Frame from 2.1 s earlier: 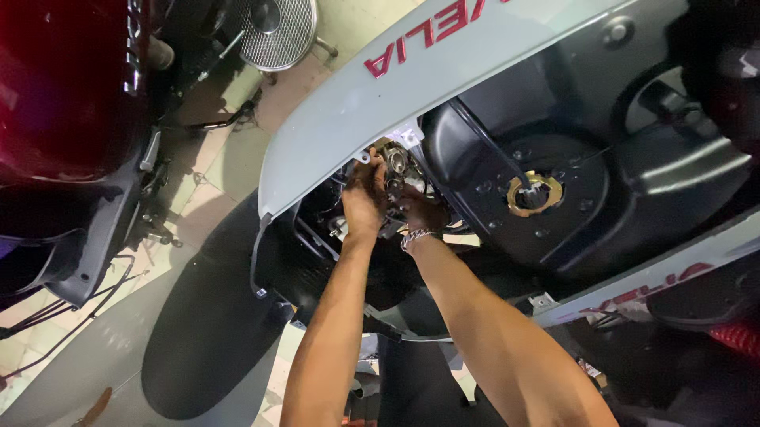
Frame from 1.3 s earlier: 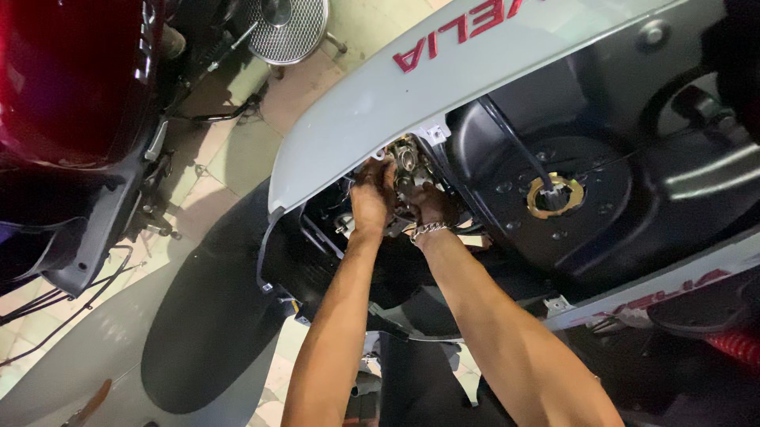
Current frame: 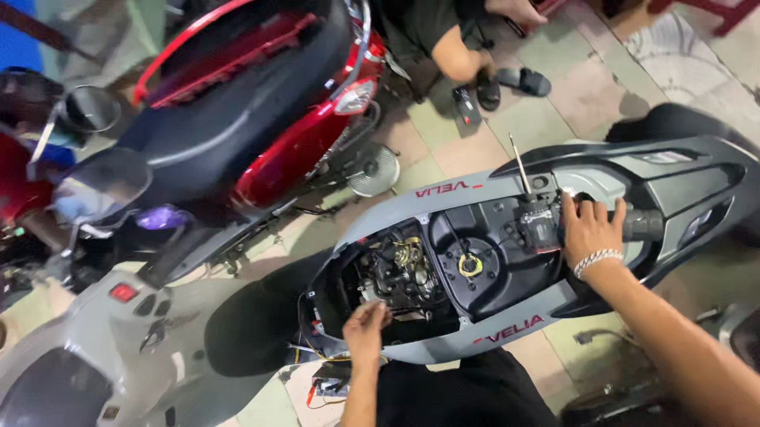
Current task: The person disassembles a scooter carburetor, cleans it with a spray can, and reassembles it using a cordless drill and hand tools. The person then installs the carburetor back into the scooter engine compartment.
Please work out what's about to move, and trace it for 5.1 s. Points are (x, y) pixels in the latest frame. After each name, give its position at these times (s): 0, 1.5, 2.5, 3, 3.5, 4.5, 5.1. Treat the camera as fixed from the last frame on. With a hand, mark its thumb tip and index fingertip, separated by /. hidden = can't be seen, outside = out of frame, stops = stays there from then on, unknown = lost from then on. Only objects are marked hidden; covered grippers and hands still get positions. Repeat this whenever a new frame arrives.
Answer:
cordless drill with long bit: (556, 225) (511, 363) (424, 303) (425, 295) (420, 293) (414, 289) (544, 300)
carburetor with brass cap: (410, 256) (410, 256) (420, 270) (419, 271) (418, 270) (416, 270) (411, 257)
left hand: (382, 306)/(383, 303) (370, 308)/(378, 302) (414, 260)/(405, 259) (413, 259)/(405, 251) (411, 259)/(405, 253) (413, 267)/(403, 253) (400, 283)/(396, 279)
right hand: (570, 237)/(568, 194) (496, 392)/(491, 365) (401, 309)/(404, 305) (402, 302)/(405, 299) (400, 302)/(401, 301) (399, 300)/(402, 302) (545, 326)/(570, 288)

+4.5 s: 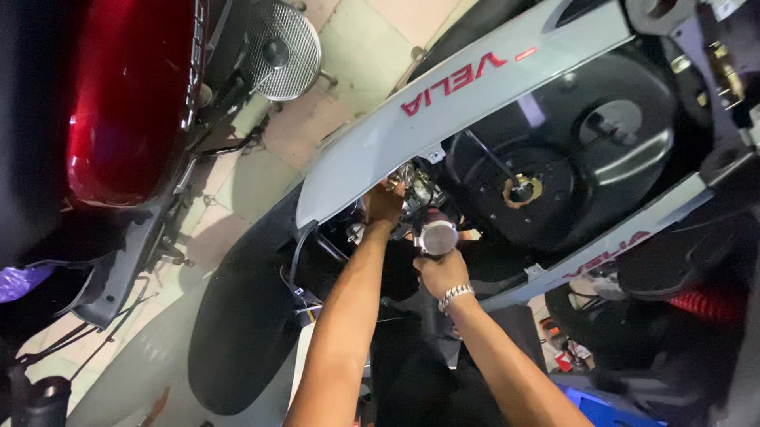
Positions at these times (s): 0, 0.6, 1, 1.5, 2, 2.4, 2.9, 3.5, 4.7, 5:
cordless drill with long bit: (436, 238) outside outside outside hidden hidden hidden hidden hidden hidden
carburetor with brass cap: (411, 186) (401, 177) (401, 177) (401, 177) (394, 182) (398, 179) (413, 180) hidden hidden hidden
left hand: (405, 184)/(383, 169) (403, 222)/(394, 216) (448, 282)/(438, 276) (440, 282)/(433, 277) (393, 187)/(365, 180) (414, 180)/(385, 169) (430, 191)/(401, 172) (417, 191)/(407, 167) (425, 182)/(410, 158) (387, 169)/(374, 154)
right hand: (420, 258)/(423, 256) (754, 315)/outside outside (713, 286)/(718, 253) (416, 199)/(423, 199) (446, 167)/(431, 164) (448, 172)/(432, 169) (443, 174)/(434, 170) (446, 166)/(431, 171) (442, 168)/(425, 176)

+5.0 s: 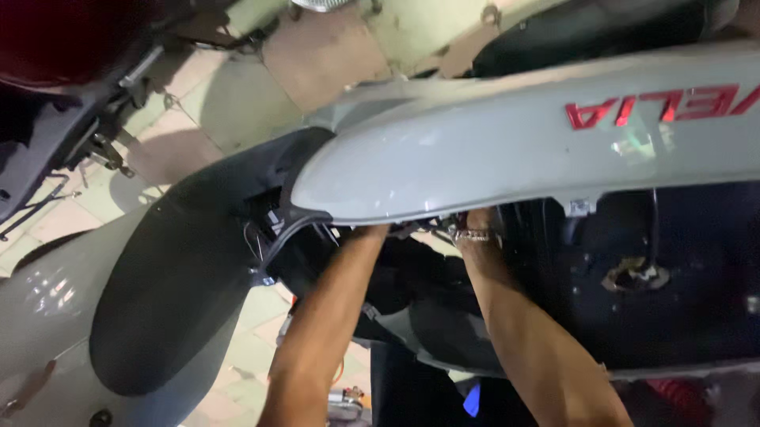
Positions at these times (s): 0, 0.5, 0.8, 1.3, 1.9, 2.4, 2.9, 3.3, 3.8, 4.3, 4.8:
carburetor with brass cap: hidden hidden hidden hidden (444, 221) (449, 211) stops
left hand: (429, 177)/(415, 149) (421, 176)/(404, 147) (422, 175)/(404, 147) (439, 165)/(420, 135) (454, 172)/(436, 142) (425, 228)/(408, 191) (427, 202)/(420, 179) (423, 190)/(424, 174) (400, 203)/(395, 188) (412, 217)/(409, 200) (415, 216)/(414, 195)
right hand: (486, 192)/(462, 195) (475, 190)/(456, 191) (474, 196)/(458, 200) (463, 178)/(451, 187) (465, 193)/(460, 196) (435, 231)/(431, 225) (431, 223)/(434, 216) (429, 221)/(431, 215) (431, 219)/(435, 214) (429, 217)/(432, 218) (428, 228)/(430, 223)

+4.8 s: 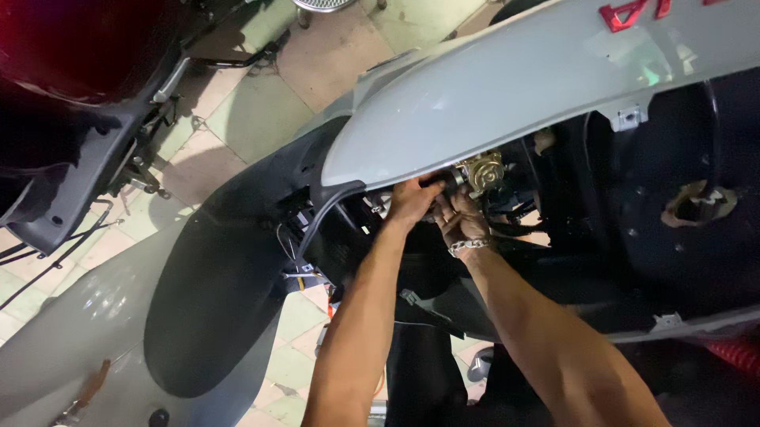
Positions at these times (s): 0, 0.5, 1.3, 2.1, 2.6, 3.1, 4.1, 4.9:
cordless drill with long bit: hidden hidden hidden hidden outside outside (548, 227) (545, 203)
left hand: (445, 183)/(442, 163) (456, 192)/(432, 165) (490, 148)/(473, 124) (459, 229)/(454, 218) (534, 381)/(525, 360) (443, 289)/(439, 275) (481, 118)/(474, 95) (468, 116)/(457, 97)
right hand: (460, 196)/(461, 192) (459, 195)/(451, 195) (446, 205)/(442, 195) outside unknown

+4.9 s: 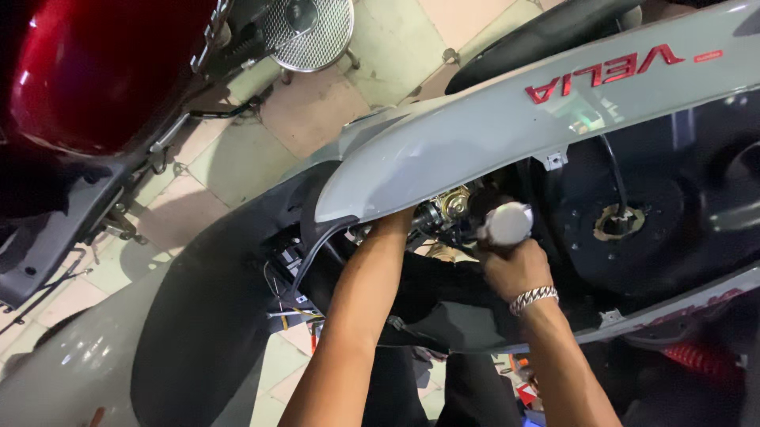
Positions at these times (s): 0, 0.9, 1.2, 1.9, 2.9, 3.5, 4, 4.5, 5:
cordless drill with long bit: (503, 223) (509, 222) (509, 222) (511, 217) (489, 306) (476, 293) (478, 294) (476, 294) (479, 287)
left hand: (434, 155)/(423, 139) (441, 142)/(428, 129) (441, 141)/(428, 128) (439, 138)/(425, 127) (429, 233)/(431, 228) (428, 232)/(442, 230) (427, 230)/(440, 228) (426, 230)/(437, 227) (426, 228)/(434, 226)
right hand: (481, 252)/(496, 253) (475, 248)/(480, 244) (477, 249)/(487, 240) (483, 249)/(491, 235) (443, 310)/(447, 306) (434, 303)/(436, 300) (436, 304)/(436, 306) (434, 304)/(437, 301) (436, 302)/(440, 298)

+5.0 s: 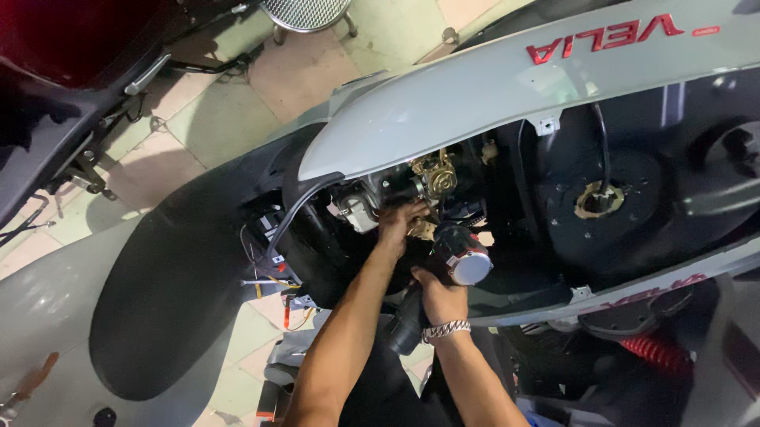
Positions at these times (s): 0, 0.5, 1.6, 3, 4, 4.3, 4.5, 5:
cordless drill with long bit: (460, 259) (458, 256) outside hidden hidden hidden hidden hidden
black rubber hose: hidden hidden hidden (414, 230) (409, 209) (409, 208) (420, 208) (415, 252)
left hand: (411, 204)/(419, 202) (412, 205)/(423, 205) (499, 289)/(503, 277) (397, 236)/(392, 230) (412, 210)/(406, 206) (411, 215)/(408, 208) (411, 217)/(411, 206) (395, 249)/(404, 253)
right hand: (416, 271)/(420, 268) (415, 270)/(421, 262) outside (424, 233)/(418, 216) (419, 222)/(423, 219) (419, 225)/(423, 220) (425, 223)/(426, 216) (428, 266)/(429, 256)

